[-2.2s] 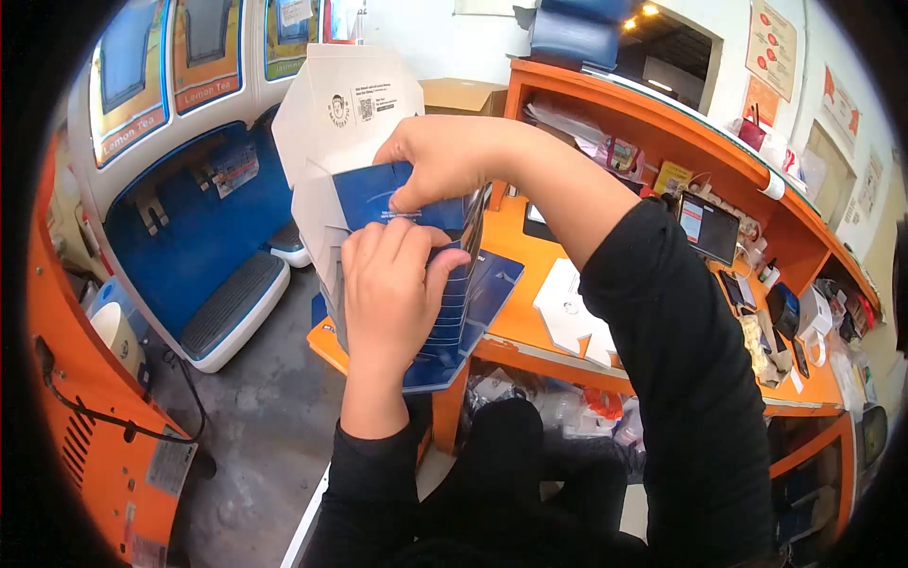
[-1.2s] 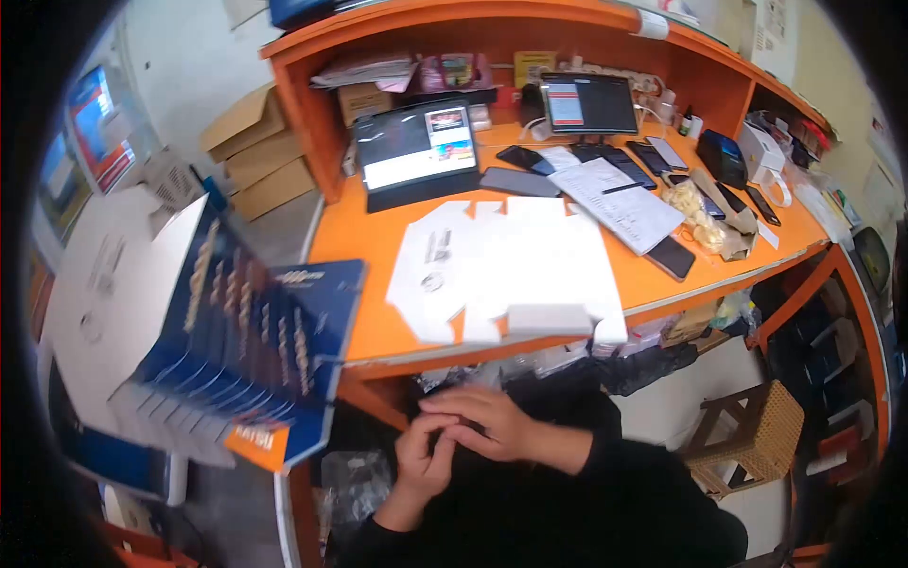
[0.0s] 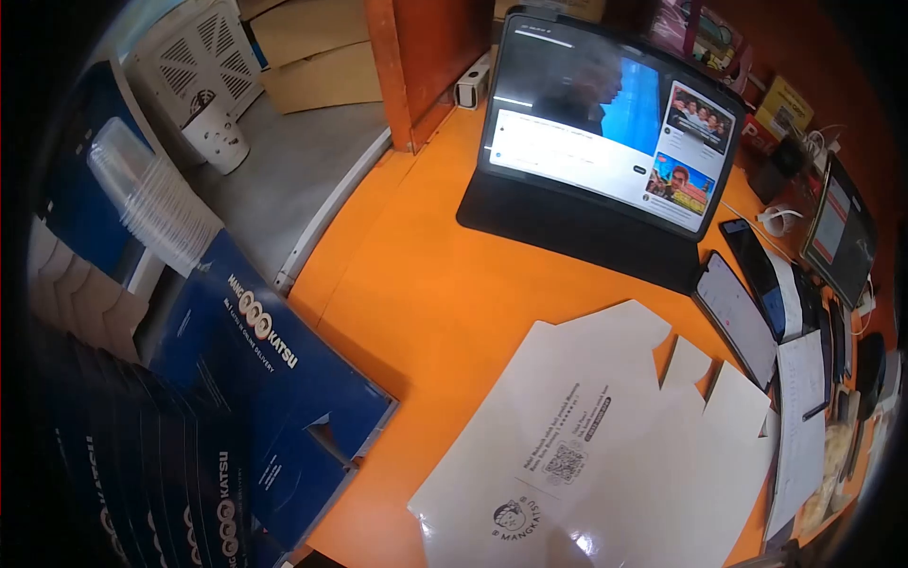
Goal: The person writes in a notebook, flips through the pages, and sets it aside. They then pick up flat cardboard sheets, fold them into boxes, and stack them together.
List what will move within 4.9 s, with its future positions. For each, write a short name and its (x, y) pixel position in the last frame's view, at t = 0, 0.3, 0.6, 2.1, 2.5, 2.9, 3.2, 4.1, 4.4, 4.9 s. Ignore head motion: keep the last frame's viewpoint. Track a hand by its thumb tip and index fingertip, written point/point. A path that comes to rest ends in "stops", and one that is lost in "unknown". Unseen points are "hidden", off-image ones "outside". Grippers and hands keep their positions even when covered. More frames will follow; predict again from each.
blue and white cardboard box: (617, 461) (617, 461) (617, 461) (617, 461) (642, 462) (636, 462) outside outside outside outside
left hand: (545, 511)/(541, 509) (547, 515)/(541, 512) (549, 515)/(542, 512) outside outside outside outside outside outside outside
right hand: (531, 487)/(532, 485) (531, 493)/(532, 491) (533, 496)/(533, 495) outside outside outside outside outside outside unknown

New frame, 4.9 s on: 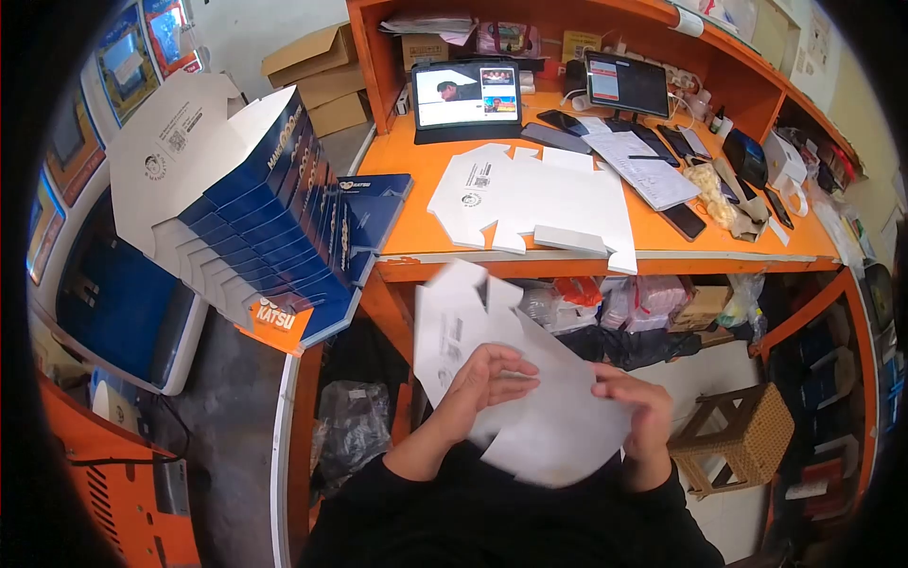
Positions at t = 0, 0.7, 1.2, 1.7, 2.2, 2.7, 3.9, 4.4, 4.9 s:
blue and white cardboard box: (522, 390) (527, 378) (531, 399) (508, 429) (485, 420) (483, 409) (496, 349) (411, 220) (199, 19)
left hand: (478, 355)/(516, 357) (535, 388)/(549, 379) (526, 447)/(532, 438) (494, 445)/(498, 440) (517, 467)/(521, 444) (469, 402)/(461, 380) (463, 463)/(406, 343) (431, 372)/(267, 251) (237, 193)/(191, 166)
right hand: (646, 423)/(601, 398) (564, 397)/(561, 364) (593, 393)/(604, 349) (547, 401)/(552, 391) (525, 448)/(520, 445) (525, 422)/(531, 373) (575, 307)/(552, 300) (540, 268)/(554, 113) (121, 111)/(176, 41)

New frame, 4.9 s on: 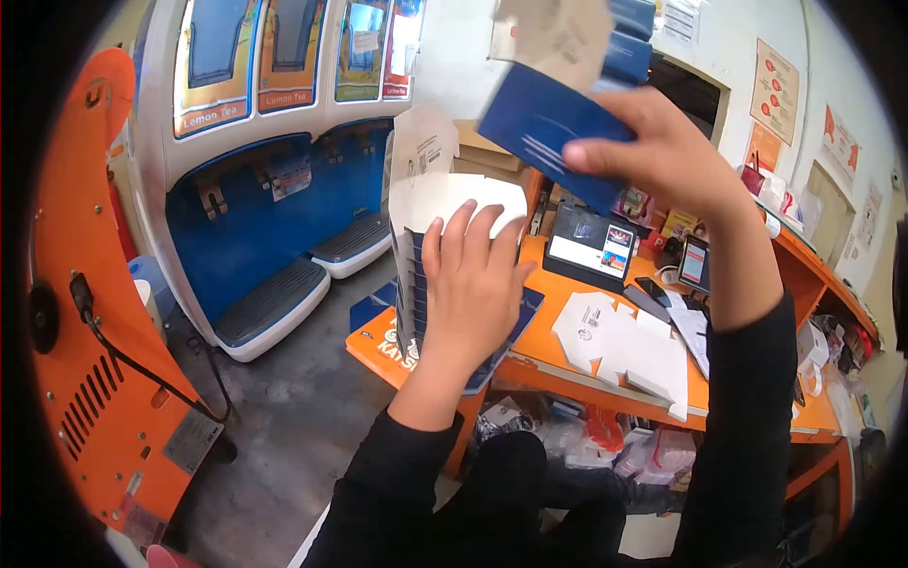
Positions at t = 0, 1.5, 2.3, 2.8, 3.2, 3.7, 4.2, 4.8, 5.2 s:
blue and white cardboard box: (556, 114) (464, 180) stops
blue and white cardboard box: (624, 344) (624, 344) (629, 347) (629, 348) (622, 345) (620, 349) (527, 472) (521, 485) (519, 493)
left hand: (527, 267)/(514, 225) (562, 392)/(571, 384) (548, 395)/(549, 379) (476, 385)/(486, 374) (470, 354)/(478, 346) (500, 360)/(498, 341) (575, 526)/(582, 501) (562, 488)/(563, 492) (556, 504)/(562, 505)
right hand: (565, 166)/(564, 129) (653, 381)/(653, 378) (660, 375)/(657, 379) (658, 389)/(657, 386) (661, 373)/(660, 376) (662, 375)/(673, 361) (574, 531)/(568, 519) (586, 478)/(595, 474) (572, 485)/(593, 451)

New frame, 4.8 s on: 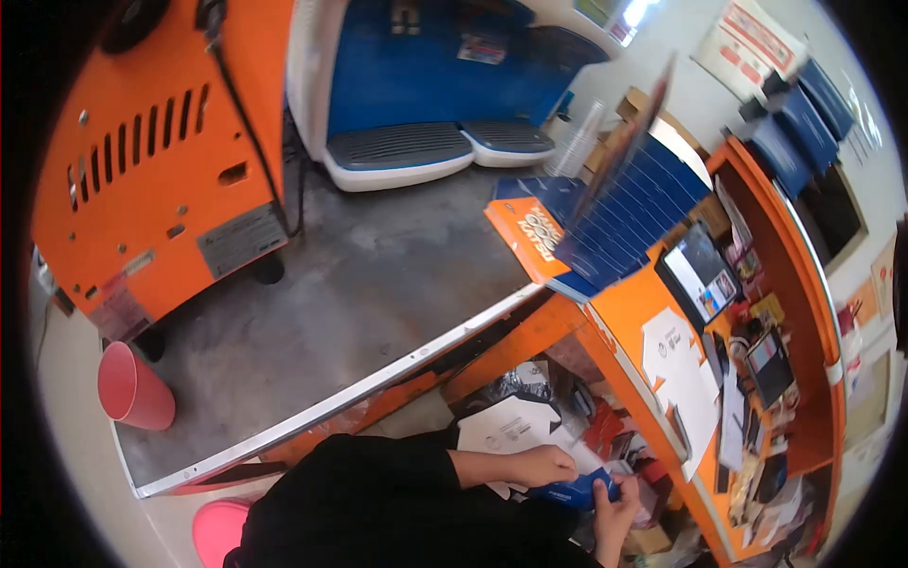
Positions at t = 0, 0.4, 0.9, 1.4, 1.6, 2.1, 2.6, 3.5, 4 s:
blue and white cardboard box: (536, 454) (532, 462) (568, 454) (590, 452) (633, 436) (585, 484) (584, 486) (568, 453) (564, 457)
left hand: (572, 478)/(567, 482) (565, 491)/(565, 495) (612, 431)/(614, 445) (593, 497)/(589, 495) (614, 499)/(615, 498) (546, 501)/(535, 504) (549, 533)/(554, 520) (581, 441)/(572, 444) (583, 442)/(574, 444)
right hand: (600, 482)/(608, 482) (599, 482)/(631, 461) (627, 534)/(626, 493) (611, 503)/(632, 483) (606, 517)/(630, 493) (587, 519)/(603, 497) (575, 525)/(584, 525) (717, 312)/(716, 286) (714, 312)/(710, 287)

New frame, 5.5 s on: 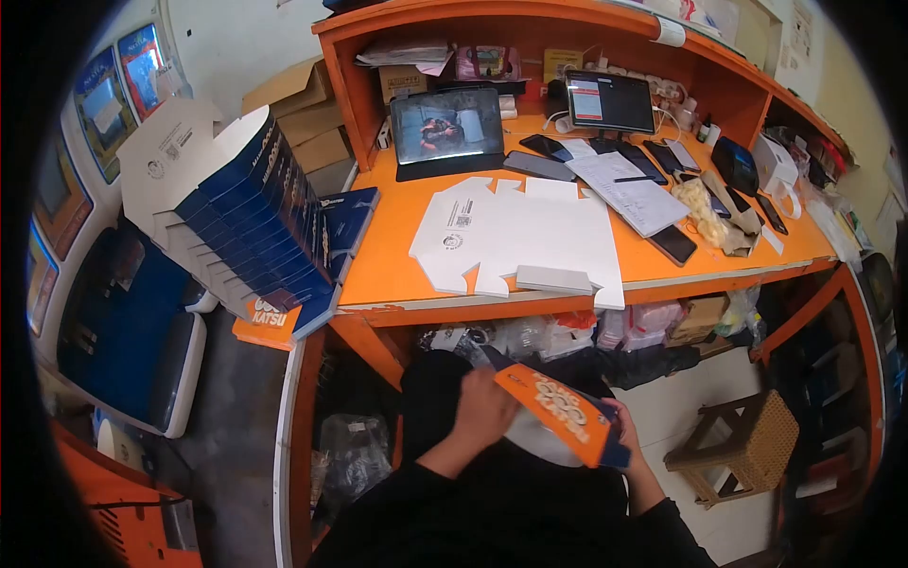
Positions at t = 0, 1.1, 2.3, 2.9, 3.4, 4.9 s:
blue and white cardboard box: (556, 419) (499, 414) (458, 356) (207, 73) (151, 111) (187, 155)
left hand: (517, 399)/(517, 380) (454, 420)/(453, 422) (450, 460)/(370, 372) (285, 208)/(147, 176) (223, 185)/(209, 185) (341, 204)/(331, 185)
right hand: (597, 421)/(602, 399) (539, 409)/(544, 389) (522, 440)/(538, 320) (230, 140)/(257, 108) (144, 127)/(168, 101) (549, 282)/(538, 266)

